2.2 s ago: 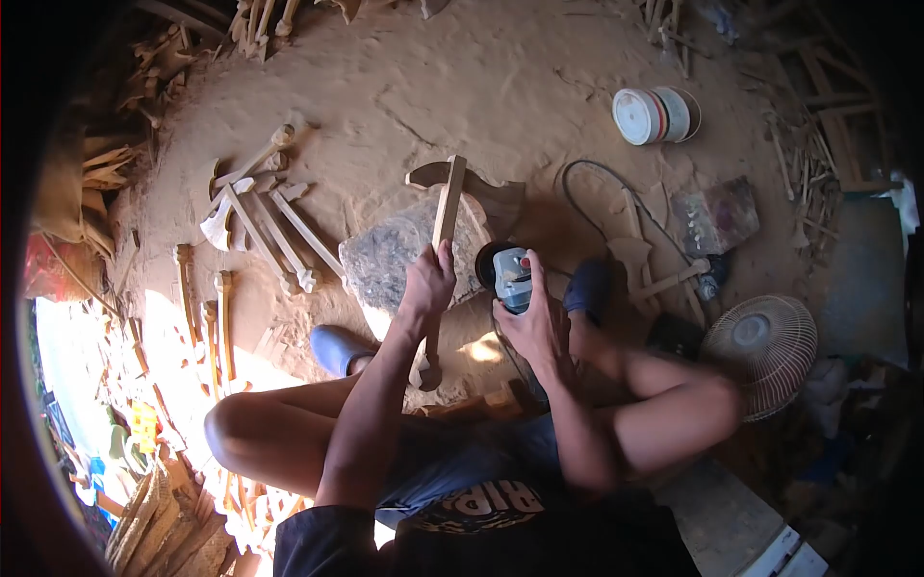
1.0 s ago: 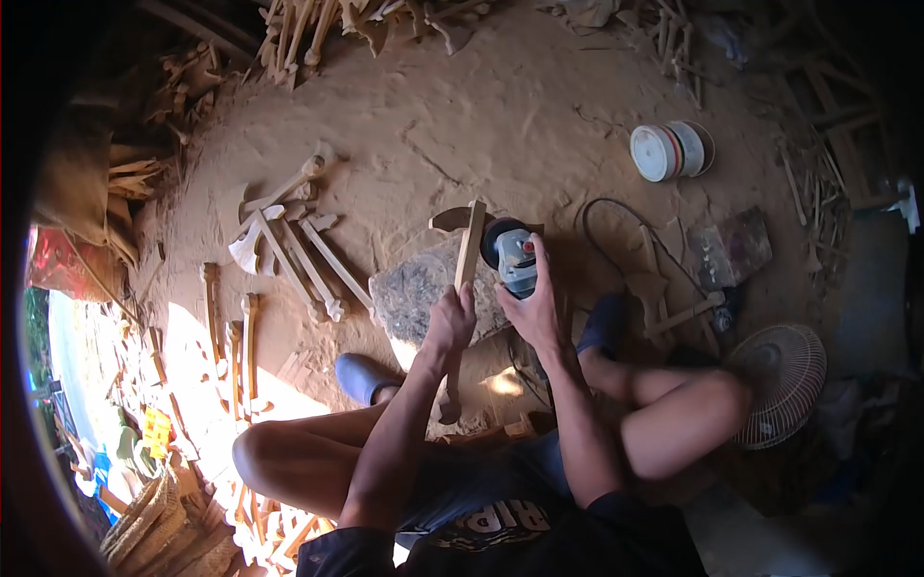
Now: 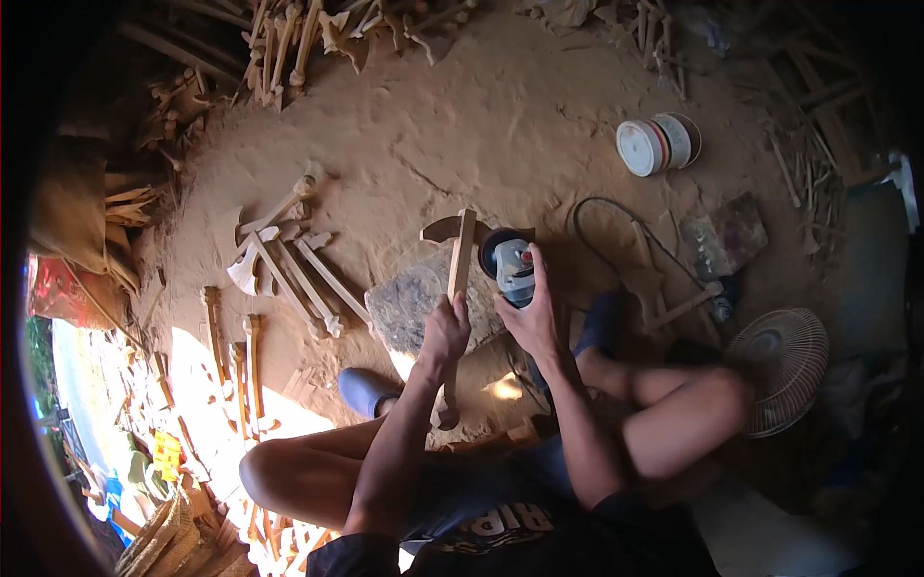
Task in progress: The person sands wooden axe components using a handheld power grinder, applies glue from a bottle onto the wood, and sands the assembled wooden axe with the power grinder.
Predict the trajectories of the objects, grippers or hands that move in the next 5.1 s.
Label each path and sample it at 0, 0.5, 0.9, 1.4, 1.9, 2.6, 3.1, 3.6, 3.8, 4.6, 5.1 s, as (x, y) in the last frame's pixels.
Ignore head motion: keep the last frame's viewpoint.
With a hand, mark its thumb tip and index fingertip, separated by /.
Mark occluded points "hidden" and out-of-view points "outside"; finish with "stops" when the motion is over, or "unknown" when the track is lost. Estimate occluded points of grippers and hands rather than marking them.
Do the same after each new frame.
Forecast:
wooden axe with knobbed handle: (459, 274) (459, 275) (459, 273) (445, 274) (470, 277) (471, 277) (474, 277) (472, 268) (475, 273) (478, 286) (477, 285)
handheld angle grinder with sanding disc: (513, 271) (509, 268) (517, 285) (572, 288) (588, 300) (534, 351) (592, 321) (629, 303) (631, 304) (534, 338) (548, 329)
left hand: (461, 294)/(455, 308) (462, 295)/(455, 308) (462, 294)/(456, 307) (455, 295)/(443, 299) (453, 305)/(456, 296) (457, 306)/(459, 284) (461, 304)/(462, 285) (452, 276)/(462, 256) (476, 300)/(465, 272) (480, 329)/(474, 323) (479, 327)/(473, 322)
right hand: (499, 295)/(535, 245) (496, 292)/(531, 240) (505, 308)/(541, 258) (552, 309)/(595, 268) (566, 323)/(608, 277) (532, 379)/(542, 332) (578, 341)/(608, 299) (608, 320)/(650, 285) (607, 322)/(652, 283) (530, 362)/(544, 308) (541, 355)/(561, 301)

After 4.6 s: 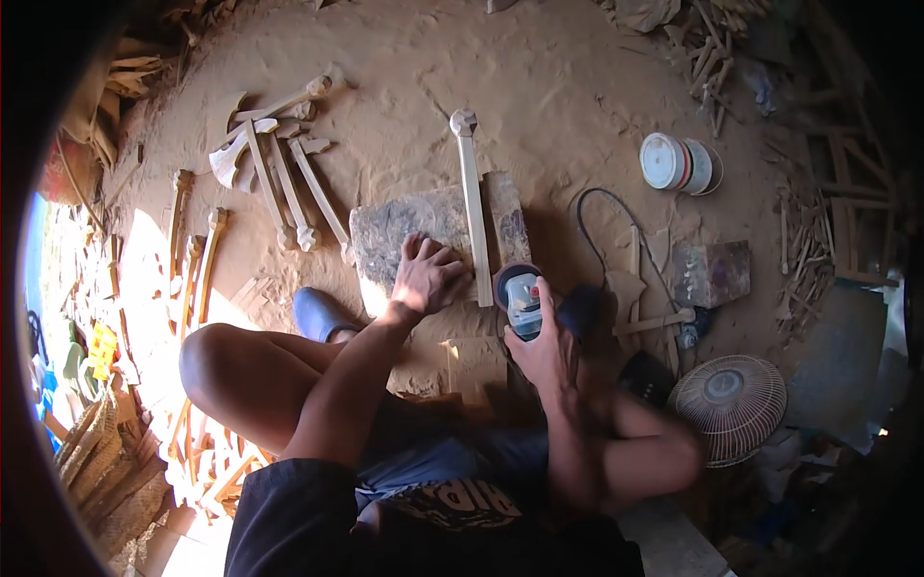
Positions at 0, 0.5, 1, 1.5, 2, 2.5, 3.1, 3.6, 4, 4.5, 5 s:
wooden axe with knobbed handle: (478, 235) (477, 234) (476, 233) (475, 233) (476, 232) (479, 230) (470, 218) stops
handheld angle grinder with sanding disc: (524, 304) (541, 299) (525, 298) (523, 284) (540, 283) (573, 283) (532, 290) (507, 282) (504, 282) (515, 265) (528, 280)
left hand: (466, 280)/(461, 272) (466, 278)/(461, 271) (466, 278)/(459, 271) (467, 278)/(460, 271) (466, 276)/(460, 272) (458, 262)/(433, 223) (427, 245)/(407, 225) (430, 245)/(410, 221) (428, 243)/(408, 225) (428, 244)/(409, 229) (426, 248)/(408, 233)
right hand: (513, 328)/(544, 277) (526, 324)/(562, 276) (512, 324)/(544, 275) (511, 308)/(545, 258) (524, 304)/(563, 257) (554, 303)/(601, 260) (521, 320)/(556, 260) (496, 310)/(529, 252) (495, 308)/(524, 250) (509, 298)/(530, 240) (509, 296)/(553, 247)

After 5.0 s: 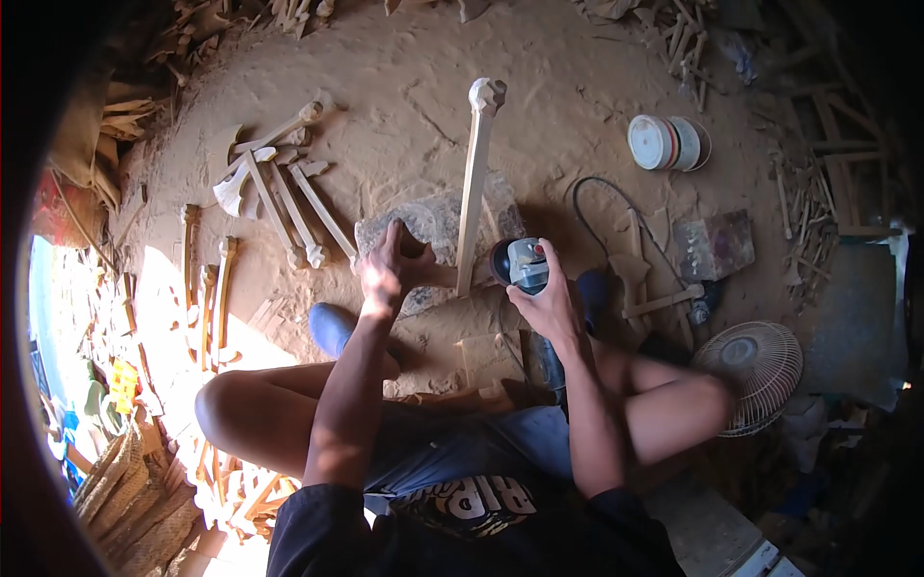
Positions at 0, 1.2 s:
wooden axe with knobbed handle: (471, 216) (451, 231)
handheld angle grinder with sanding disc: (527, 267) (525, 292)
left hand: (428, 249)/(409, 236) (438, 287)/(438, 280)
right hand: (511, 285)/(547, 232) (517, 318)/(540, 266)

